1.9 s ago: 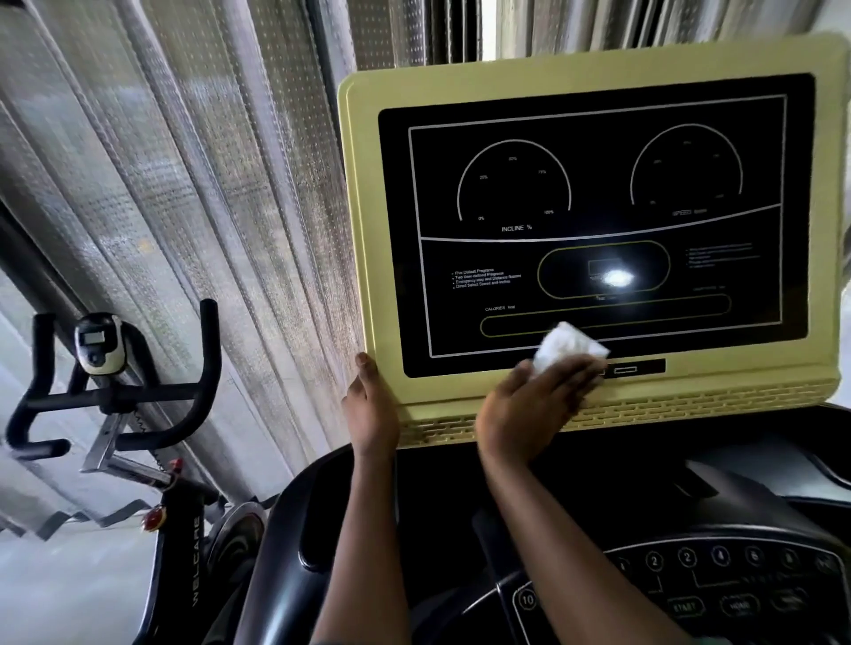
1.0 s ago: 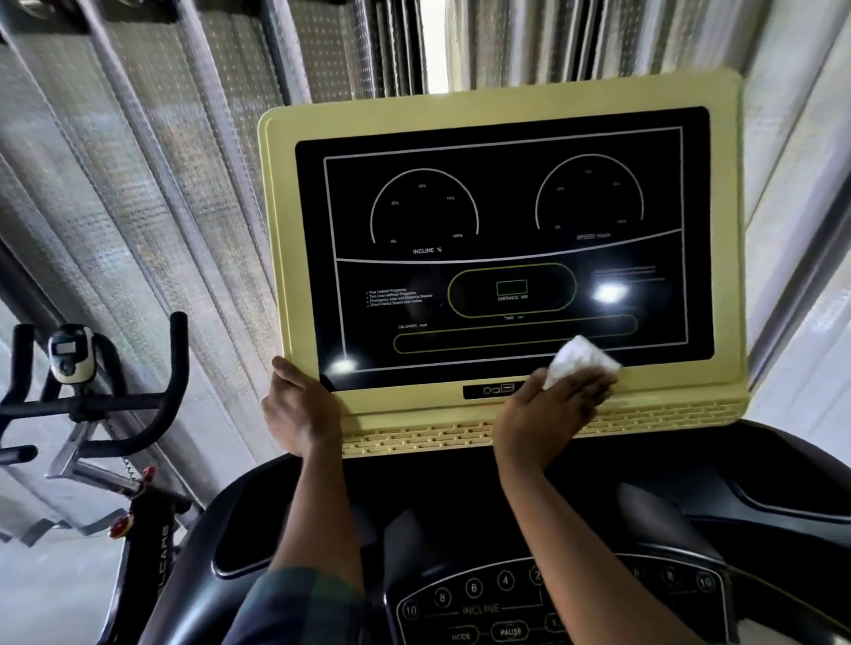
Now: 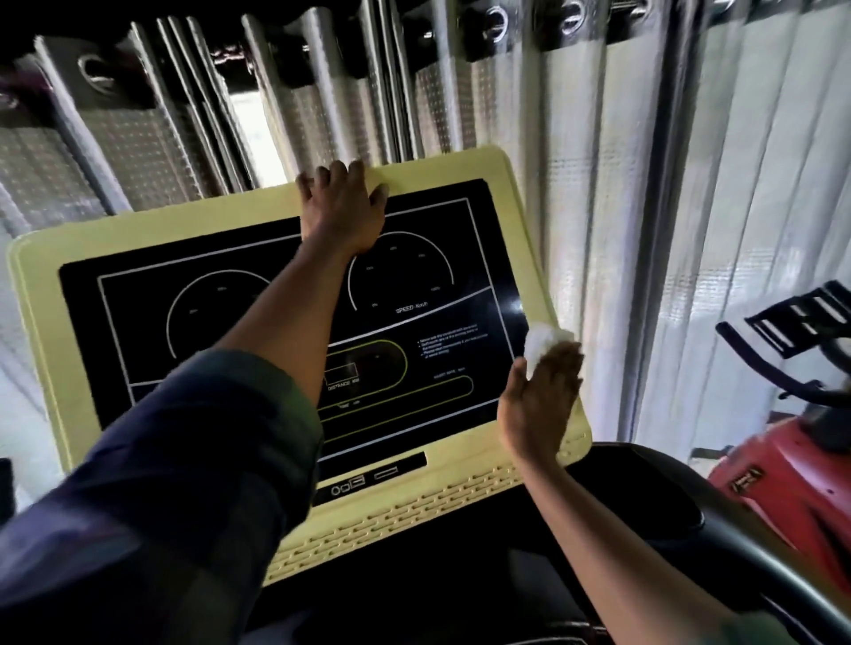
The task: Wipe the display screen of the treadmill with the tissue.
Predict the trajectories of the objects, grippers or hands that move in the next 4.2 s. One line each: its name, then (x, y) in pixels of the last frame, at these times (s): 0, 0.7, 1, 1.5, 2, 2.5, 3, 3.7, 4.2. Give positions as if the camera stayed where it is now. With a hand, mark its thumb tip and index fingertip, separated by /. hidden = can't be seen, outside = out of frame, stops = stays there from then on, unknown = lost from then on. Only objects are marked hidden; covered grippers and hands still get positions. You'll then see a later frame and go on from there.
white tissue: (547, 343) (553, 357) (579, 397) (560, 412) (528, 427) (438, 460) (324, 503) (125, 619) (177, 598)
left hand: (380, 188)/(352, 170) (387, 192)/(352, 170) (384, 193)/(350, 167) (370, 227)/(347, 189) (165, 426)/(116, 417) (66, 440)/(102, 458) (76, 443)/(109, 450) (76, 444)/(104, 455) (65, 446)/(103, 458)
right hand: (525, 360)/(565, 348) (536, 376)/(578, 362) (551, 408)/(596, 407) (533, 422)/(580, 423) (501, 445)/(549, 436) (408, 480)/(466, 464) (288, 534)/(352, 511) outside/(145, 611) (111, 642)/(196, 605)

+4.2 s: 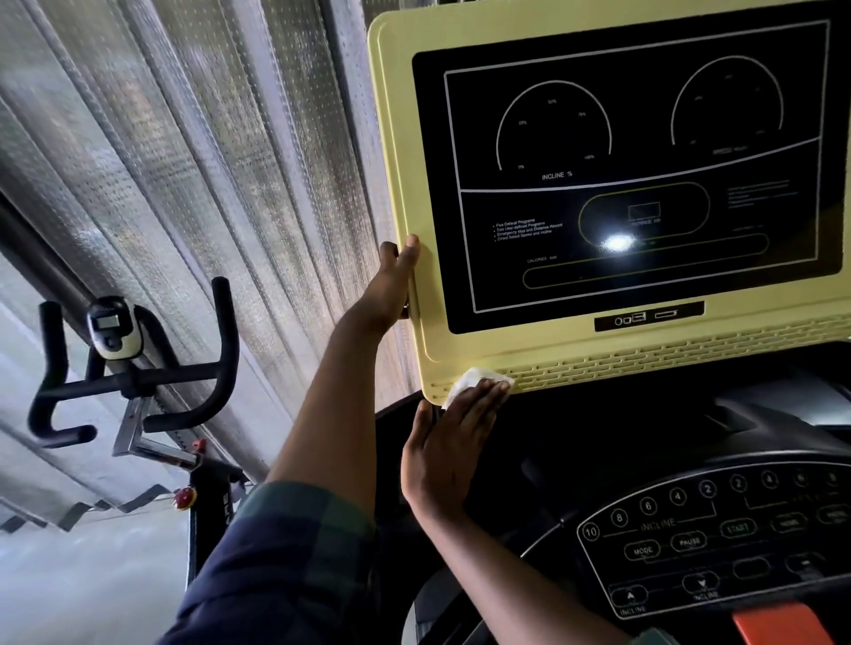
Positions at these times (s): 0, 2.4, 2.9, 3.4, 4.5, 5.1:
white tissue: (475, 383) hidden hidden (735, 356) (533, 395) (433, 422)

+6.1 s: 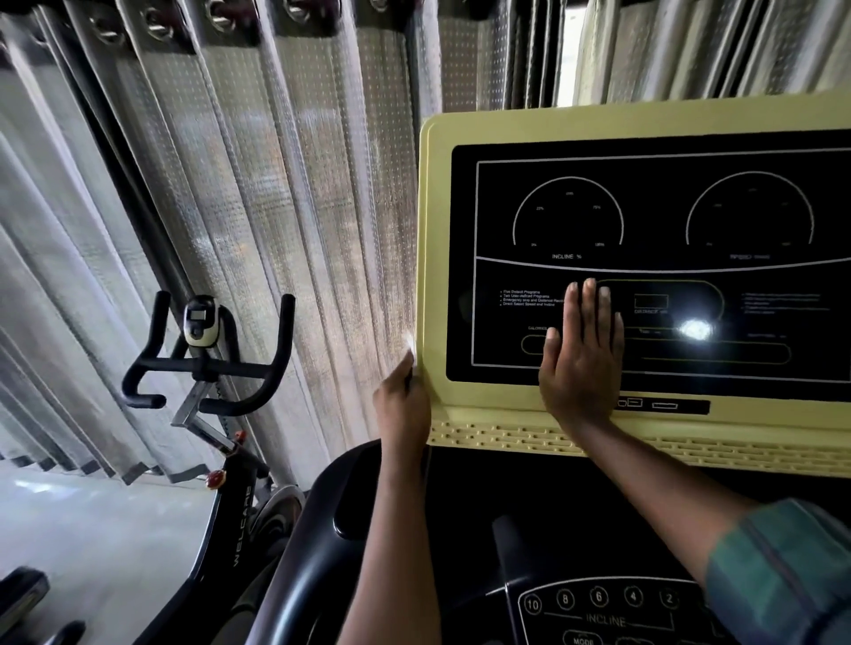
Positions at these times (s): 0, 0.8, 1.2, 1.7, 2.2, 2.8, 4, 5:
white tissue: (410, 342) (411, 283) (412, 226) (414, 167) (416, 125) hidden hidden (845, 101)
left hand: (410, 369)/(406, 351) (412, 307)/(419, 303) (413, 256)/(420, 248) (414, 207)/(421, 215) (419, 155)/(417, 135) (454, 116)/(457, 132) (665, 89)/(620, 114) (830, 96)/(834, 78)
right hand: (561, 329)/(584, 289) (586, 127)/(596, 116) (586, 129)/(596, 115) (586, 127)/(596, 113) (587, 128)/(595, 112) (617, 125)/(645, 106) outside outside

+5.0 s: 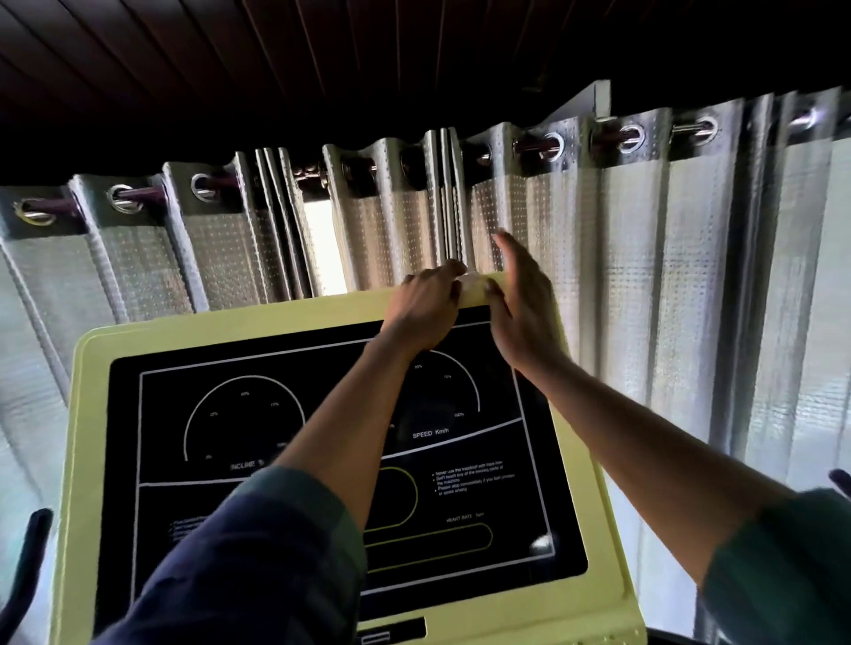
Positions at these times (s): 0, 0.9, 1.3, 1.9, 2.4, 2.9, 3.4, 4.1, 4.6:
white tissue: (471, 283) hidden hidden hidden hidden hidden hidden outside outside
left hand: (454, 282)/(459, 265) (382, 271)/(367, 292) (462, 261)/(435, 282) (456, 263)/(434, 285) (461, 262)/(434, 289) (580, 331)/(581, 297) (602, 389)/(561, 393) (618, 455)/(577, 448) (627, 479)/(597, 464)
right hand: (489, 280)/(501, 237) (492, 260)/(500, 273) (565, 305)/(553, 336) (555, 317)/(539, 359) (581, 384)/(568, 412) (603, 463)/(590, 466) (624, 515)/(605, 516) (667, 615)/(627, 636) (617, 622)/outside

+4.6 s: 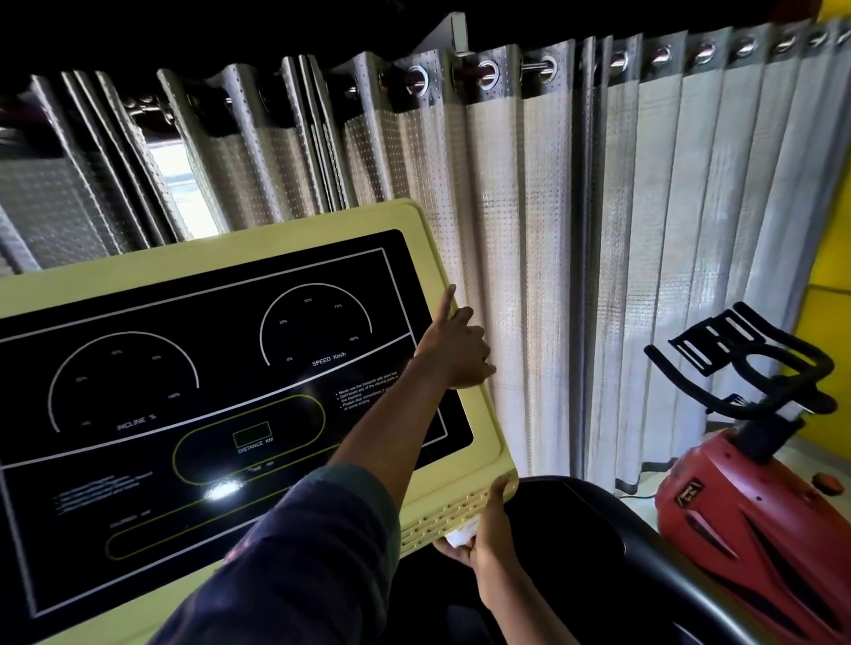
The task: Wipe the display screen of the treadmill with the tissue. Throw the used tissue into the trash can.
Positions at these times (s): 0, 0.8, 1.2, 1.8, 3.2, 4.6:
white tissue: (461, 535) (448, 503) (531, 619) outside hidden hidden
left hand: (498, 366)/(477, 361) (441, 486)/(442, 465) (495, 602)/(499, 587) outside unknown
right hand: (498, 472)/(472, 502) (439, 505)/(449, 484) (527, 607)/(567, 579) unknown

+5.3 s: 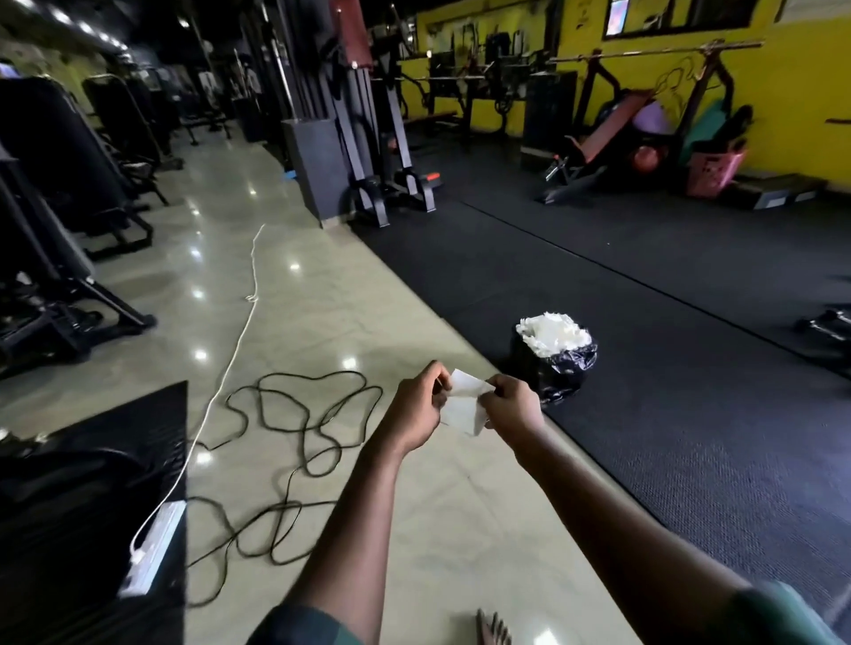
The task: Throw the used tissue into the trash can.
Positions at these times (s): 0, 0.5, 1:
white tissue: (465, 402) (478, 276) (522, 270)
left hand: (436, 398)/(447, 392) (459, 275)/(467, 270) (509, 268)/(517, 267)
right hand: (487, 403)/(478, 400) (489, 279)/(486, 276) (530, 271)/(532, 272)

